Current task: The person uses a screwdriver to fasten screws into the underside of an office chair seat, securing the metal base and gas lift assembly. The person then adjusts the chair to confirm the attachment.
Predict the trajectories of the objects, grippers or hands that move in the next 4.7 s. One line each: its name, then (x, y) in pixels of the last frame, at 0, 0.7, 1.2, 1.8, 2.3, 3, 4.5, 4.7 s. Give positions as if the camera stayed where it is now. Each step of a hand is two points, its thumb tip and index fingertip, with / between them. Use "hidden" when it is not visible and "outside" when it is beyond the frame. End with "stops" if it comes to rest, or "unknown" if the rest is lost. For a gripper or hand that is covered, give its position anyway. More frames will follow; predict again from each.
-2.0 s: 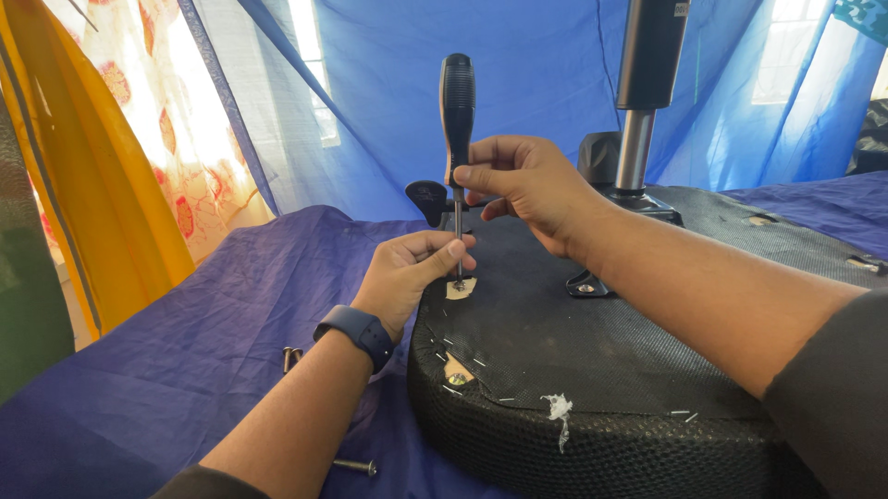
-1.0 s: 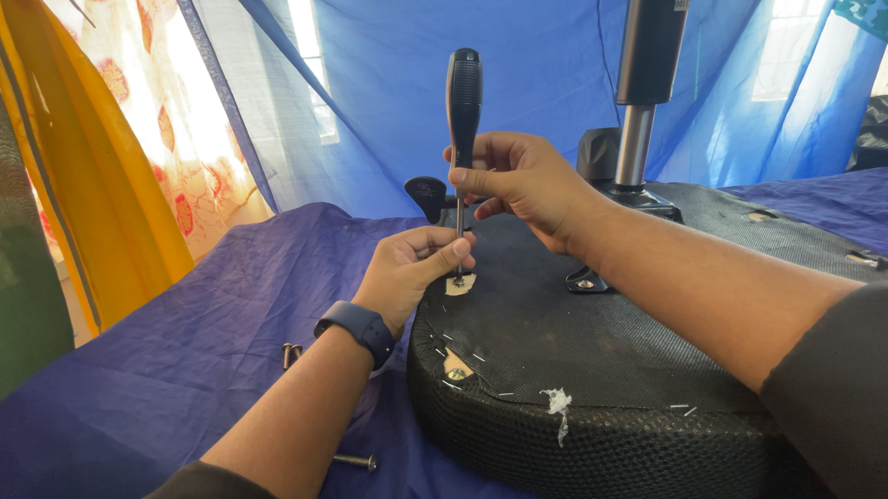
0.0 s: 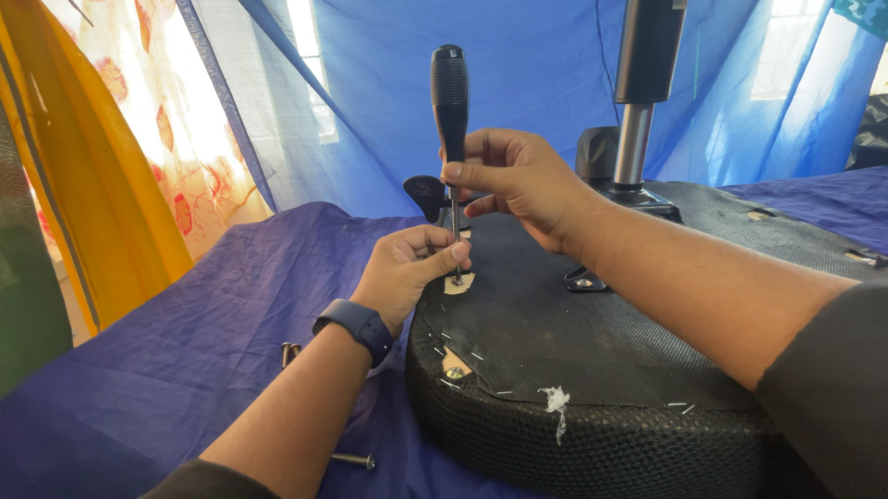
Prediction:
black-handled screwdriver: (454, 158) (453, 158) (459, 161) (455, 162) (464, 161) (443, 162) (472, 158) (482, 157)
right hand: (448, 172)/(444, 161) (445, 172)/(443, 158) (450, 176)/(447, 155) (455, 163)/(446, 154) (452, 168)/(448, 162) (451, 164)/(434, 136) (440, 177)/(457, 173) (448, 169)/(469, 170)

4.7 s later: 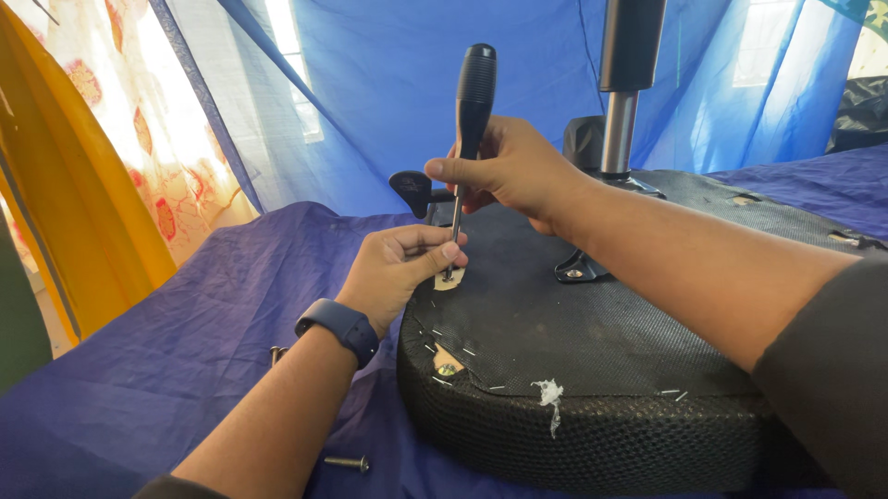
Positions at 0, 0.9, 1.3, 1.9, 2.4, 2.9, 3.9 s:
black-handled screwdriver: (466, 157) (481, 156) (482, 155) (505, 159) (572, 134) (613, 122) (670, 118)
black office chair seat with gas lift: (627, 301) (627, 301) (627, 301) (627, 301) (627, 301) (627, 301) (647, 297)
silver screw: hidden (304, 359) (311, 350) (297, 319) (302, 301) hidden hidden
left hand: (452, 246)/(461, 241) (301, 342)/(312, 312) (311, 350)/(304, 347) (296, 299)/(311, 290) (303, 287)/(316, 277) (364, 269)/(386, 266) (457, 228)/(459, 263)
right hand: (433, 169)/(454, 170) (449, 151)/(459, 160) (448, 140)/(459, 158) (469, 128)/(485, 157) (526, 111)/(550, 128) (583, 95)/(597, 112) (609, 95)/(619, 100)

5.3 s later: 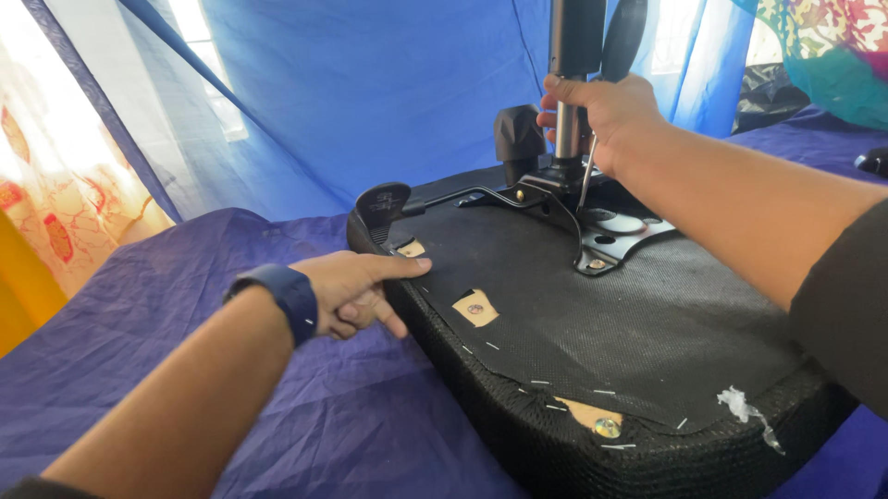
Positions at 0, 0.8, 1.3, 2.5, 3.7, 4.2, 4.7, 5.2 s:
black-handled screwdriver: (606, 100) (593, 114) (608, 118) (627, 89) (618, 102) (611, 102) (610, 98) (639, 68)
black office chair seat with gas lift: (590, 284) (581, 277) (590, 282) (621, 266) (630, 261) (627, 263) (623, 267) (608, 280)
left hand: (429, 260)/(402, 319) (357, 205)/(349, 231) (363, 207)/(363, 226) (356, 232)/(333, 251) (309, 221)/(306, 285) (315, 230)/(287, 304) (324, 222)/(359, 231) (479, 256)/(477, 216)
right hand: (548, 82)/(553, 90) (542, 117)/(560, 107) (555, 106)/(569, 109) (572, 97)/(576, 88) (567, 104)/(577, 95) (561, 105)/(587, 99) (572, 78)/(559, 93) (624, 31)/(640, 61)

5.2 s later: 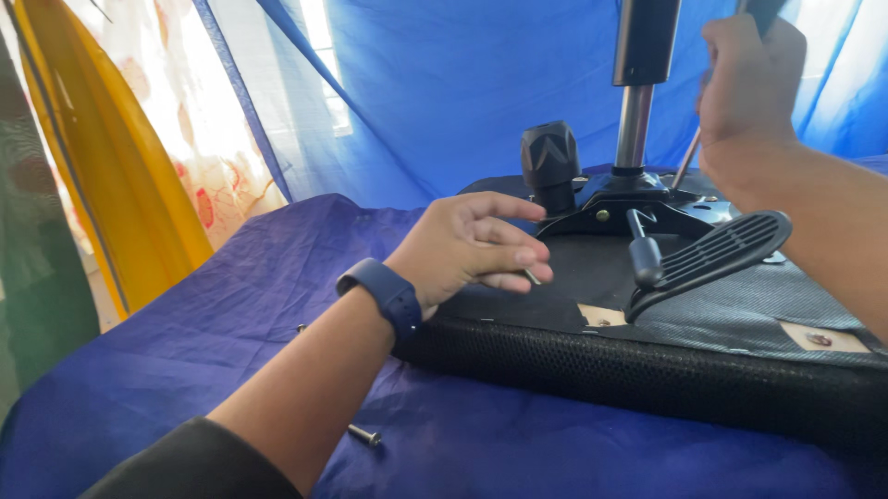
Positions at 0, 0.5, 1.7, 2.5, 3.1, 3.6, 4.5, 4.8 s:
black-handled screwdriver: (728, 76) (601, 105) (627, 116) (608, 134) (602, 129) (608, 130) (596, 136) (604, 136)
silver screw: (531, 277) (579, 307) (617, 299) (618, 301) (615, 299) (615, 298) (609, 310) (605, 311)
left hand: (527, 252)/(534, 217) (583, 279)/(585, 247) (615, 300)/(614, 258) (614, 310)/(615, 283) (613, 305)/(612, 285) (612, 305)/(610, 286) (617, 268)/(627, 260) (612, 265)/(623, 268)
right hand: (714, 39)/(730, 69) (596, 43)/(590, 93) (621, 60)/(616, 104) (627, 54)/(586, 120) (618, 61)/(582, 128) (626, 58)/(589, 125) (633, 52)/(549, 89) (636, 72)/(576, 90)

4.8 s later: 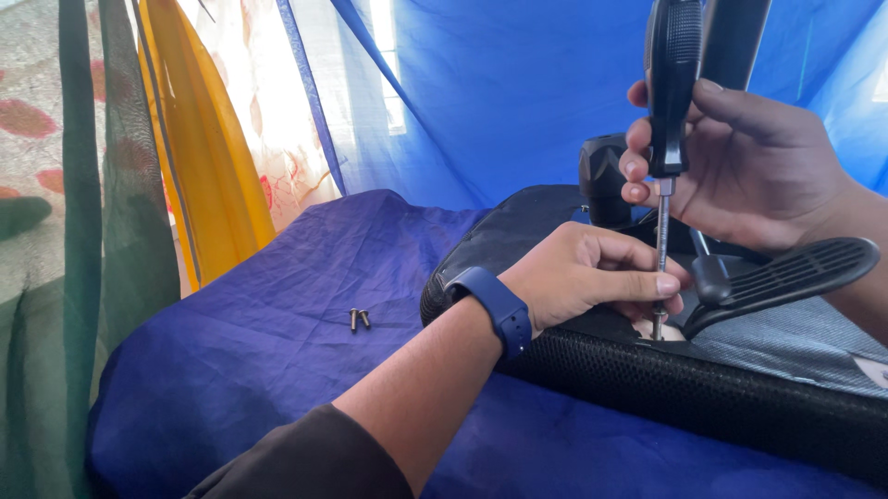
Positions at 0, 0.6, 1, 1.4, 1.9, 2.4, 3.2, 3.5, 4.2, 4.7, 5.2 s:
black-handled screwdriver: (667, 146) (679, 152) (681, 150) (686, 148) (682, 151) (682, 152) (666, 144) (663, 149) (692, 146) (674, 147) (693, 150)
left hand: (668, 277)/(677, 281) (669, 279)/(680, 278) (680, 304)/(683, 287) (668, 297)/(687, 282) (671, 299)/(674, 282) (669, 295)/(679, 282) (667, 285)/(667, 282) (666, 283)/(675, 287) (673, 283)/(686, 288) (667, 282)/(675, 287) (666, 272)/(676, 261)
right hand: (707, 82)/(640, 98) (720, 96)/(628, 118) (701, 125)/(654, 126) (717, 103)/(639, 122) (696, 142)/(659, 145) (692, 126)/(639, 134) (678, 146)/(631, 147) (698, 129)/(633, 146) (713, 118)/(643, 126) (716, 127)/(635, 100) (706, 146)/(667, 132)

